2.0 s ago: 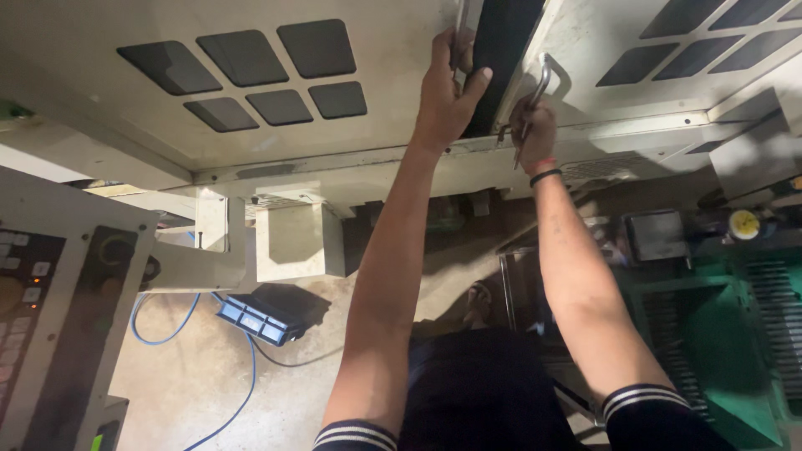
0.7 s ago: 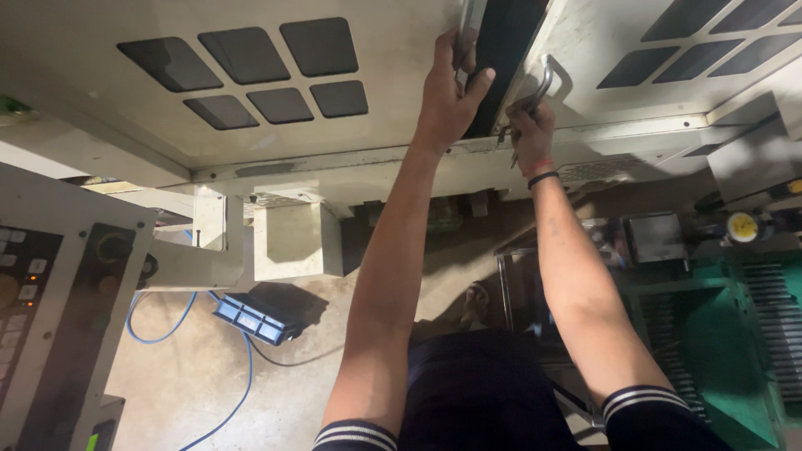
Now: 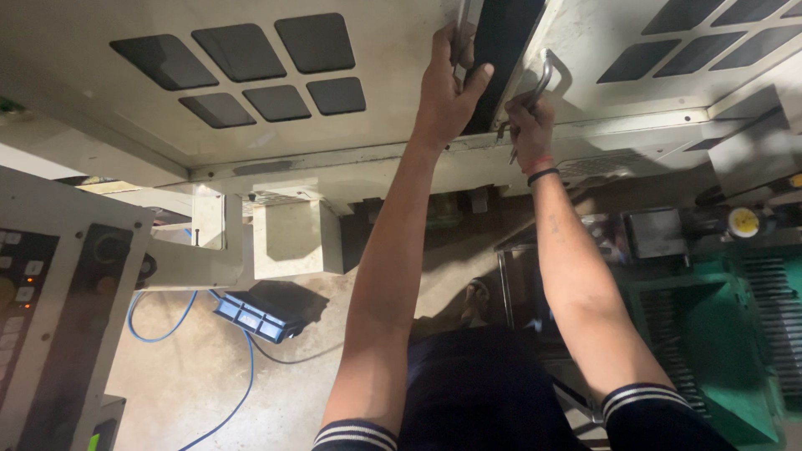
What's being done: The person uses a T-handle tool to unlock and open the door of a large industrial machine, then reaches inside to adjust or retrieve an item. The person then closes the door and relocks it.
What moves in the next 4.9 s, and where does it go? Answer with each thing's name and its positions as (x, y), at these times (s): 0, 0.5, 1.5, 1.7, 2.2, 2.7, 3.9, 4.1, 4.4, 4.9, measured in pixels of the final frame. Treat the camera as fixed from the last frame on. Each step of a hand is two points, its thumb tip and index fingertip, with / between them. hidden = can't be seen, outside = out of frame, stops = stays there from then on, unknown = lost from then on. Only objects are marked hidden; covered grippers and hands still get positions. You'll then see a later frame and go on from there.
cream sliding machine door with window grid and handle: (284, 71) (288, 73) (288, 78) (288, 78) (289, 82) (288, 85) stops
cream sliding machine door with window grid, handle and latch: (658, 49) (658, 55) stops

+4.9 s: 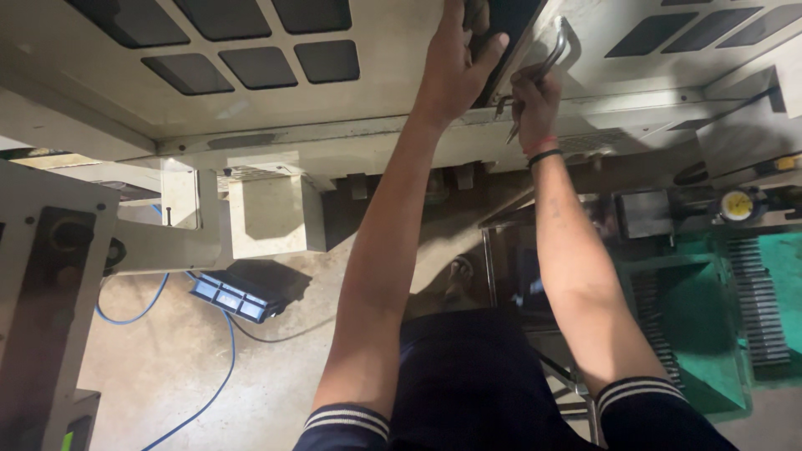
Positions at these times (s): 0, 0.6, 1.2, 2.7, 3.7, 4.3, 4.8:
cream sliding machine door with window grid, handle and latch: (667, 33) (668, 30) (668, 24) (665, 26) (664, 35) (654, 54) (663, 48)
left hand: (503, 37)/outside (501, 40)/outside (501, 40)/outside (501, 40)/outside (498, 41)/outside (499, 46)/(479, 6) (504, 40)/(480, 6)

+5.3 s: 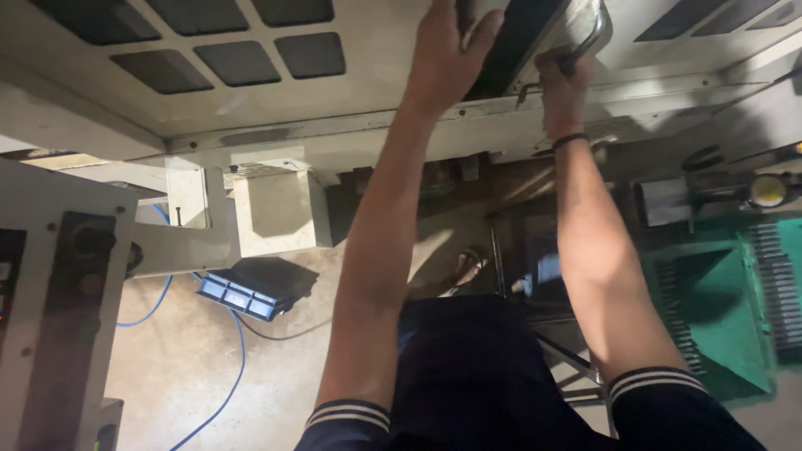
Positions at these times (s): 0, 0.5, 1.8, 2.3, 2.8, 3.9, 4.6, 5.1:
cream sliding machine door with window grid and handle: (254, 44) (162, 49) (61, 78) (34, 76) outside outside outside outside
cream sliding machine door with window grid, handle and latch: (689, 25) (698, 29) (724, 44) (688, 56) stops
left hand: (496, 13)/(478, 4) (383, 15)/outside (163, 47)/(109, 28) (154, 56)/(79, 27) (186, 46)/(143, 34) (187, 55)/(119, 28) (189, 54)/(168, 67) (193, 57)/(171, 73)
right hand: (542, 57)/(545, 59) (538, 61)/(540, 62) (679, 46)/(708, 36) (469, 196)/(485, 181) (386, 180)/(378, 170) outside outside outside

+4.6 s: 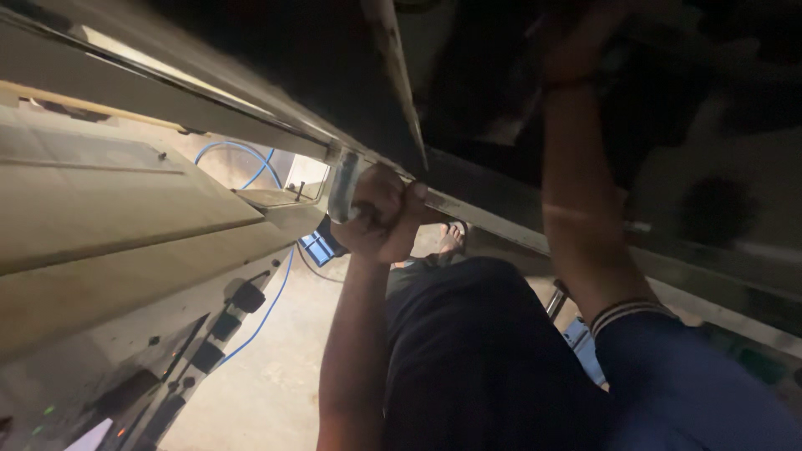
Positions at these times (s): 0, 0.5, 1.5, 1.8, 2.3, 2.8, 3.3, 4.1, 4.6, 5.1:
cream sliding machine door with window grid and handle: (238, 81) (239, 80) (282, 78) (268, 71) (279, 69) (278, 126) (289, 215) (415, 309) (484, 285) (531, 274)
short steel shaft: hidden hidden hidden hidden hidden hidden (697, 338) outside outside outside
left hand: (415, 185)/(392, 206) (416, 181)/(390, 204) (426, 171)/(405, 185) (423, 173)/(393, 201) (424, 171)/(410, 174) (416, 149)/(378, 146) (393, 151)/(368, 149) (471, 178)/(442, 177) (520, 177)/(483, 151) (536, 173)/(501, 150)

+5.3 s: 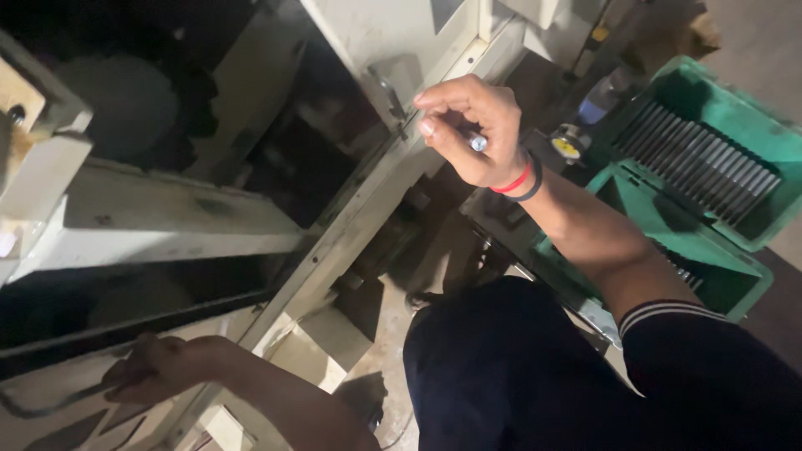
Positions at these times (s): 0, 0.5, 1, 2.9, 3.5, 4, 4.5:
cream sliding machine door with window grid and handle: (107, 413) (112, 398) (111, 390) (130, 347) stops
short steel shaft: (471, 137) (472, 130) (489, 138) hidden hidden hidden (304, 81)
left hand: (149, 340)/(115, 368) (160, 324)/(138, 349) (172, 310)/(152, 333) (283, 256)/(253, 280) unknown
right hand: (428, 121)/(422, 104) (441, 119)/(438, 114) (463, 128)/(456, 129) (686, 146)/(688, 136) (705, 192)/(731, 180) (695, 213)/(713, 204) (699, 200)/(710, 197)

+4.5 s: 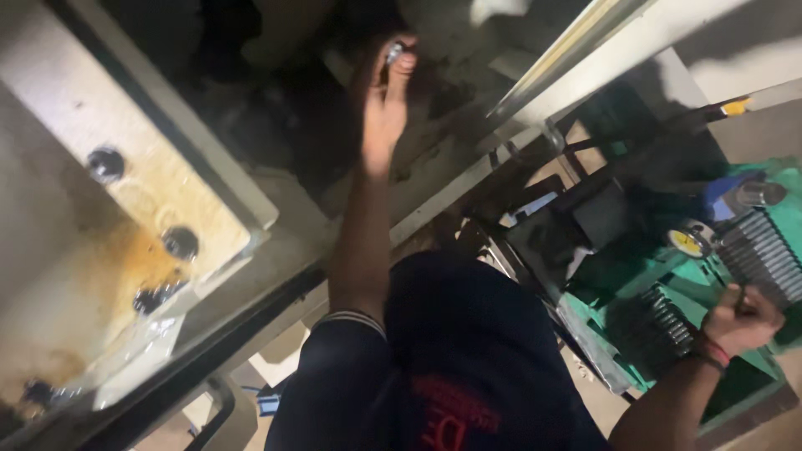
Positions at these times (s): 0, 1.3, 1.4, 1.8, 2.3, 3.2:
left hand: (409, 59)/(406, 46) outside outside outside (378, 34)/(371, 38) (443, 203)/(437, 195)
right hand: (736, 284)/(747, 285) (727, 287)/(739, 284) (727, 286)/(740, 284) (726, 290)/(740, 288) (728, 291)/(748, 289) (625, 269)/(644, 259)

